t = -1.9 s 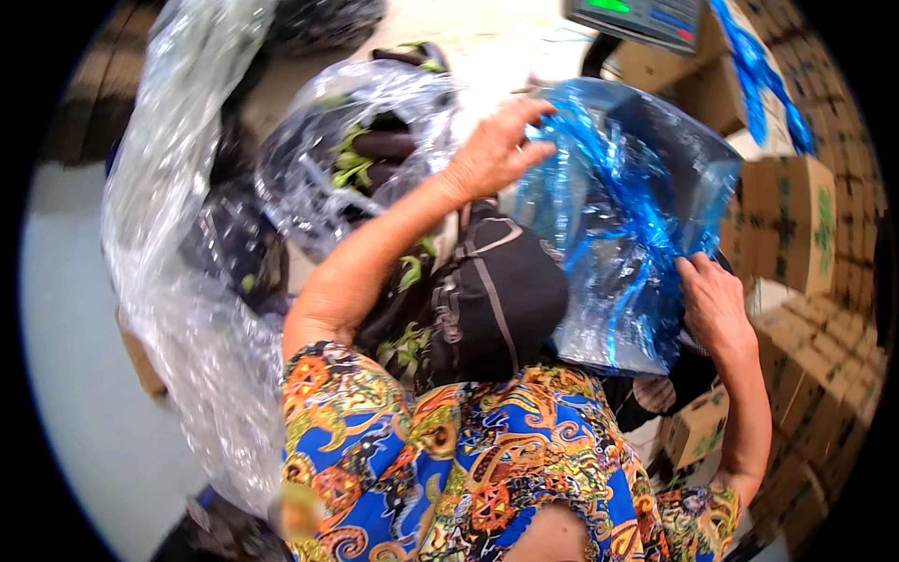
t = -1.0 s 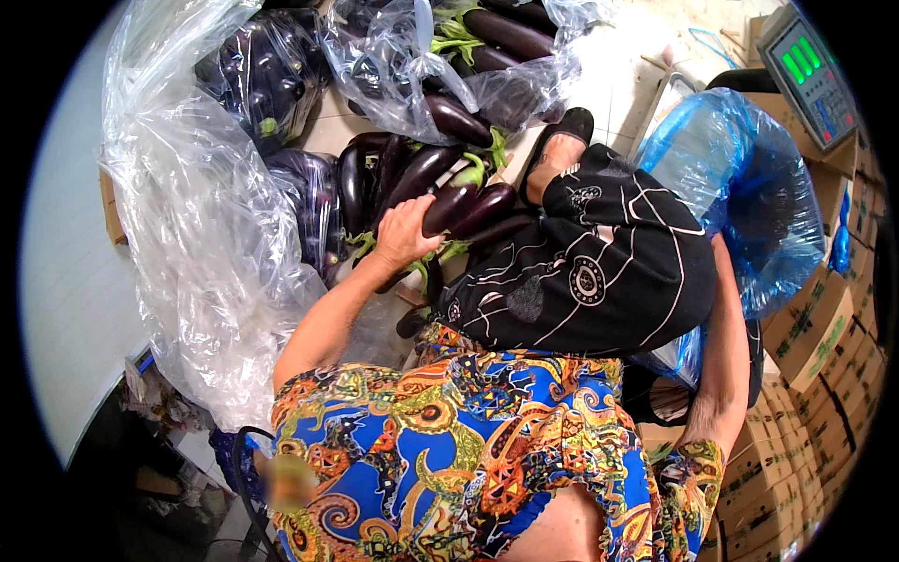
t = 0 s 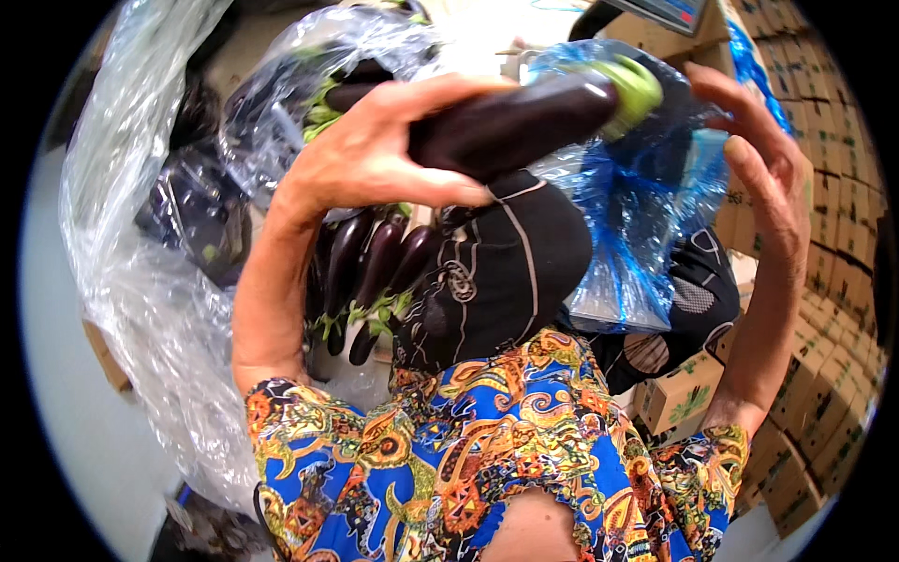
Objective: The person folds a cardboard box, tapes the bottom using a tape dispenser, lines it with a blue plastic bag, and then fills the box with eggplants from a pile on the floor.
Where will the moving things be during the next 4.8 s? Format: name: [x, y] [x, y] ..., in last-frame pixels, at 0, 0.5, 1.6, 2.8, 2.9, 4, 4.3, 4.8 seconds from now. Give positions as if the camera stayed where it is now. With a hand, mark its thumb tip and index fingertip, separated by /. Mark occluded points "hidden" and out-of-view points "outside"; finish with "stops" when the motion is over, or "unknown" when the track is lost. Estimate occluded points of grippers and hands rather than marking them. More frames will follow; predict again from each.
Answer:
plump purple eggplant: [517, 124] [637, 184] hidden hidden hidden hidden [631, 174] hidden
glossy purple eggplant: [381, 256] [381, 256] [381, 256] [422, 255] [422, 257] [612, 180] [675, 234] [629, 239]
left hand: [475, 204]/[507, 92] [579, 98]/[609, 37] [388, 292]/[362, 266] [410, 289]/[391, 262] [418, 293]/[397, 264] [558, 202]/[609, 133] [675, 130]/[690, 123] [581, 178]/[599, 178]
right hand: [728, 150]/[703, 81] [639, 200]/[636, 194] [613, 137]/[601, 143] [614, 160]/[618, 160] [609, 171]/[611, 170] [692, 195]/[670, 138] [691, 233]/[681, 208] [635, 214]/[641, 222]

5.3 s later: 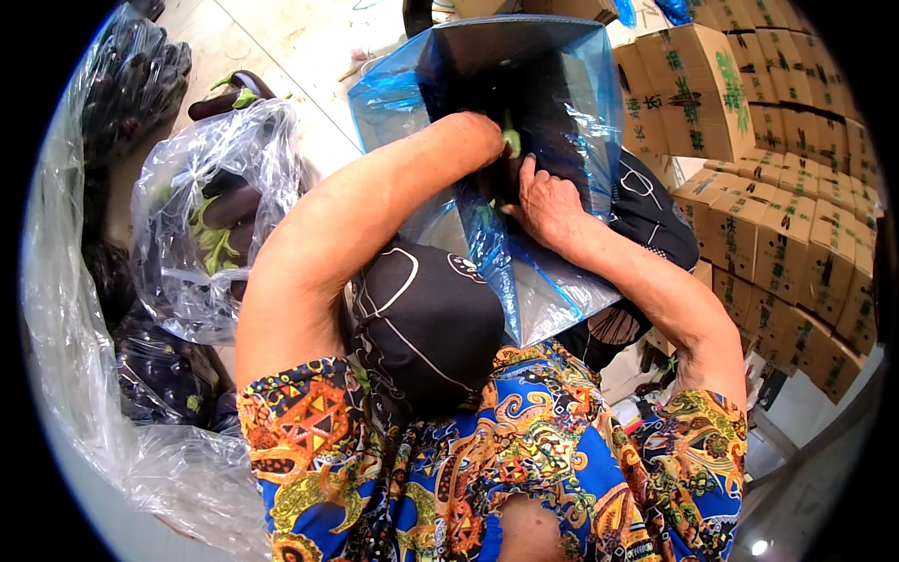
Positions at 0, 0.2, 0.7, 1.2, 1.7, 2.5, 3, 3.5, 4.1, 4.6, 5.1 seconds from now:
long purple eggplant: [357, 329] [357, 329] [357, 329] [389, 317] [350, 247] [479, 173] hidden hidden hidden hidden hidden
slender long-stemmed eggplant: [290, 349] [290, 349] [290, 349] [290, 349] [290, 349] [290, 349] [290, 349] [345, 334] [263, 388] [344, 328] [353, 321]
left hand: [469, 160]/[474, 156] [470, 161]/[471, 158] [288, 254]/[287, 232] [396, 354]/[390, 337] [314, 311]/[284, 236] [402, 140]/[420, 114] [332, 314]/[319, 302] [381, 317]/[372, 298] [280, 366]/[293, 303] [362, 328]/[344, 310] [281, 260]/[275, 249]
right hand: [512, 203]/[526, 153] [522, 188]/[515, 147] [527, 176]/[519, 148] [532, 158]/[536, 142] [548, 82]/[494, 100] [458, 179]/[483, 127] [488, 194]/[493, 150] [502, 184]/[501, 153] [512, 164]/[510, 148] [516, 170]/[512, 151] [499, 163]/[496, 154]

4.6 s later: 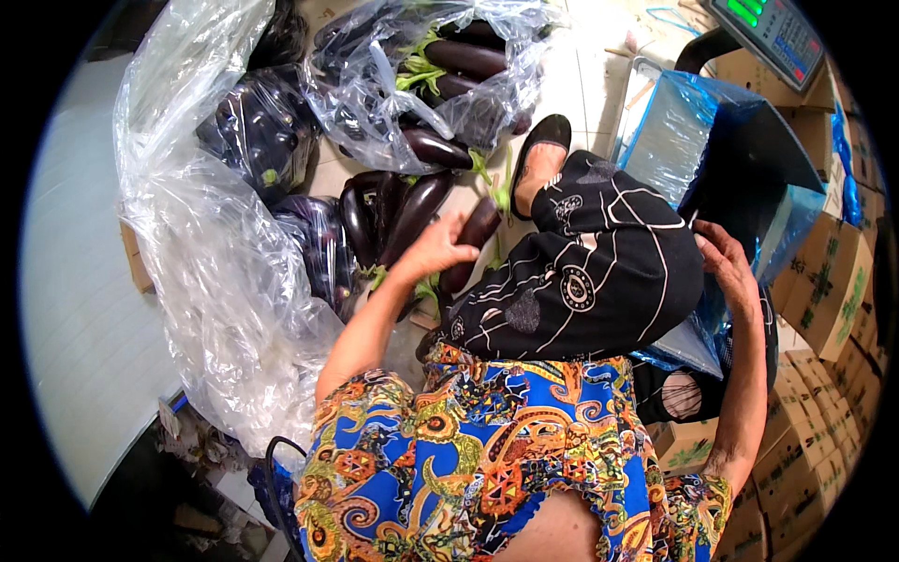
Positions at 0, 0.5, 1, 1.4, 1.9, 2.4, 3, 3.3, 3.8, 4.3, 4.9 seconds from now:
long-stemmed purple eggplant: hidden hidden outside outside outside [779, 257] [665, 228] [668, 233] [676, 219] stops
long dark purple eggplant: hidden hidden [550, 3] [550, 3] [550, 3] [550, 3] [550, 3] outside outside [715, 233] [705, 240]
left hand: [474, 254]/[469, 229] [480, 142]/[481, 131] [518, 49]/[507, 42] [534, 10]/outside outside [723, 32]/[714, 28] outside [523, 16]/[535, 13] unknown
right hand: [699, 236]/[694, 223] [690, 222]/[685, 215] [662, 275]/[663, 254] [663, 266]/[665, 246] [783, 193]/[775, 179] [767, 261]/[742, 232] [658, 222]/[670, 225] [666, 227]/[672, 238] [758, 253]/[762, 243] [746, 233]/[745, 226] [717, 239]/[725, 241]

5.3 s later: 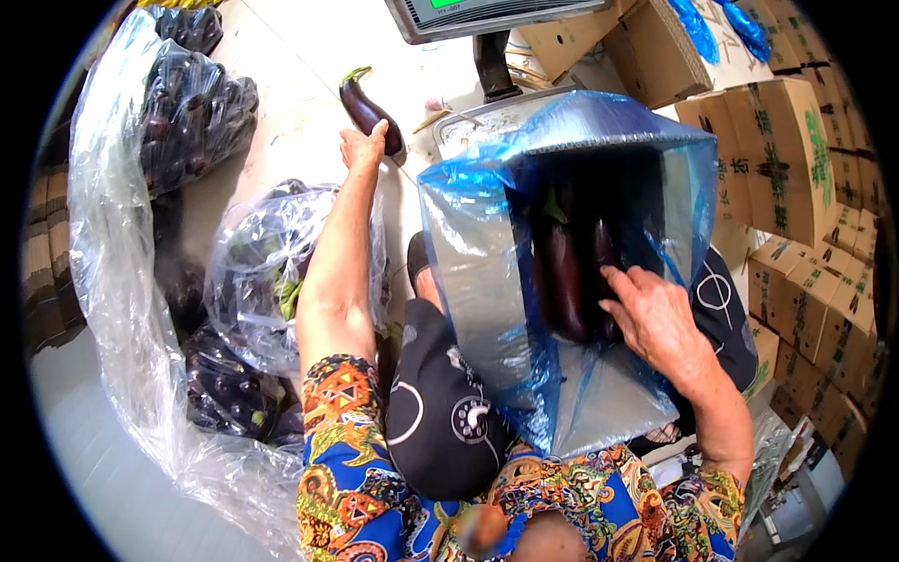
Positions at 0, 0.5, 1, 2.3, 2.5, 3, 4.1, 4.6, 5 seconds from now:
shiny curved dark eggplant: [369, 115] [320, 122] [599, 297] [599, 260] stops
large purple eggplant: hidden hidden hidden [319, 314] [319, 314] [319, 314] [490, 277] [533, 239] [549, 234]
open clear bag of eggplants: [281, 274] [281, 274] [281, 274] [281, 274] [279, 314] [287, 304] [310, 311] stops
left hand: [384, 124]/[350, 134] [337, 153]/[348, 117] [542, 247]/[608, 221] [381, 301]/[363, 279] [384, 298]/[375, 276] [418, 285]/[413, 282] [475, 238]/[441, 162] [366, 274]/[375, 262] [345, 293]/[340, 269]
right hand: [612, 306]/[611, 273] [614, 292]/[613, 255] [668, 225]/[667, 207] [600, 266]/[593, 241] [594, 265]/[588, 241] [590, 280]/[584, 257] [576, 323]/[590, 203] [518, 248]/[547, 200] [537, 244]/[568, 192]

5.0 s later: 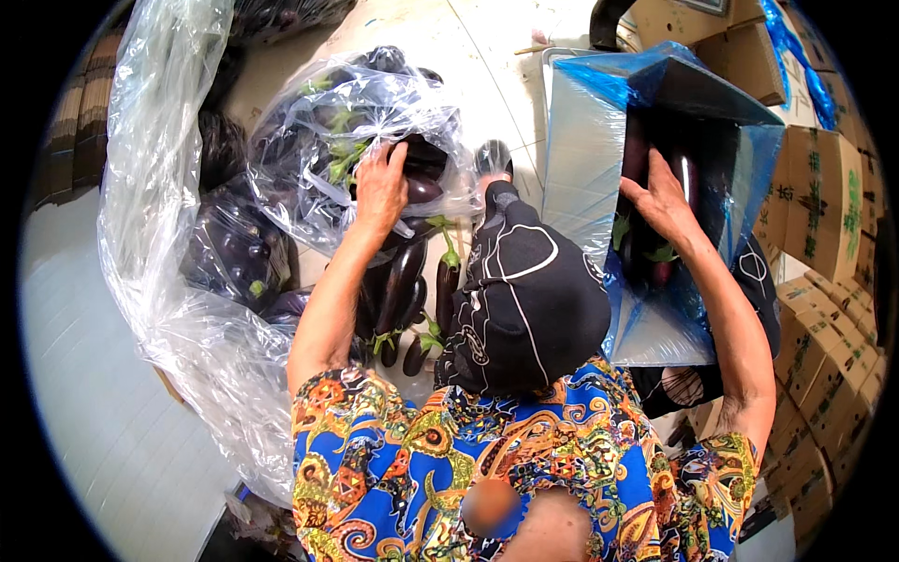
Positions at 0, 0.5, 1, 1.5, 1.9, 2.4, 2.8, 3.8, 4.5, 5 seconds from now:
shiny curved dark eggplant: [681, 185] [681, 185] [681, 185] [666, 184] [657, 182] [644, 171] hidden hidden [623, 170] [639, 178]
large purple eggplant: [635, 169] [635, 166] [637, 174] [637, 174] [637, 174] [652, 171] [664, 170] [685, 208] [632, 215] [596, 216]
thick purple eggplant: [419, 152] [405, 138] [344, 154] [401, 66] [550, 90] [611, 145] [622, 163] [593, 168] [598, 169] [603, 170]
left hand: [397, 177]/[401, 150] [403, 146]/[414, 106] [361, 186]/[343, 118] [314, 58]/[343, 25] [549, 42]/[529, 13] [661, 125]/[607, 28] [658, 157]/[652, 61] [575, 130]/[595, 107] [628, 248]/[583, 184] [616, 222]/[566, 186]
right hand: [615, 179]/[652, 147] [621, 189]/[656, 150] [625, 190]/[656, 150] [639, 215]/[640, 177] [642, 189]/[645, 165] [583, 159]/[612, 109] [642, 174]/[663, 137] [691, 213]/[687, 192] [615, 225]/[606, 209] [635, 222]/[631, 214]

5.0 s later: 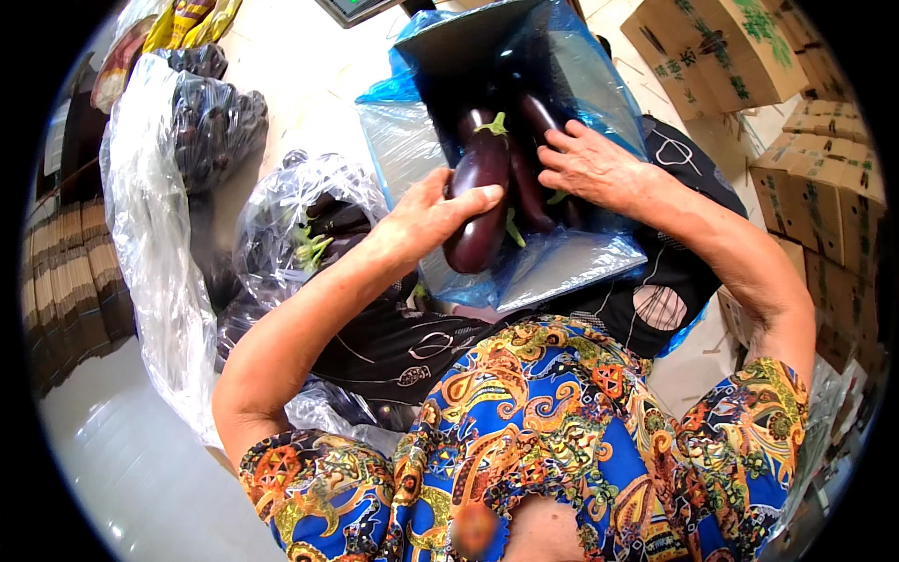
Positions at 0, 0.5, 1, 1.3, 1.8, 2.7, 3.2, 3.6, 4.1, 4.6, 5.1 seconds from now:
large purple eggplant: [479, 197] [529, 188] [526, 190] stops
plump dark eggplant: hidden hidden hidden hidden [341, 255] [360, 261] [255, 229] [210, 190] [316, 227] [343, 243] [341, 247]
left hand: [497, 191]/[465, 185] [531, 217]/[489, 162] [530, 190]/[506, 133] [486, 170]/[485, 155] [313, 253]/[320, 252] [362, 270]/[373, 253] [266, 246]/[237, 214] [164, 193]/[180, 152] [325, 250]/[311, 192] [349, 258]/[341, 218] [363, 268]/[363, 246]
right hand: [565, 180]/[558, 175] [567, 178]/[559, 164] [571, 177]/[554, 160] [580, 138]/[568, 100] [627, 99]/[621, 75] [637, 98]/[631, 81] [631, 98]/[626, 80] [634, 97]/[630, 78] stops

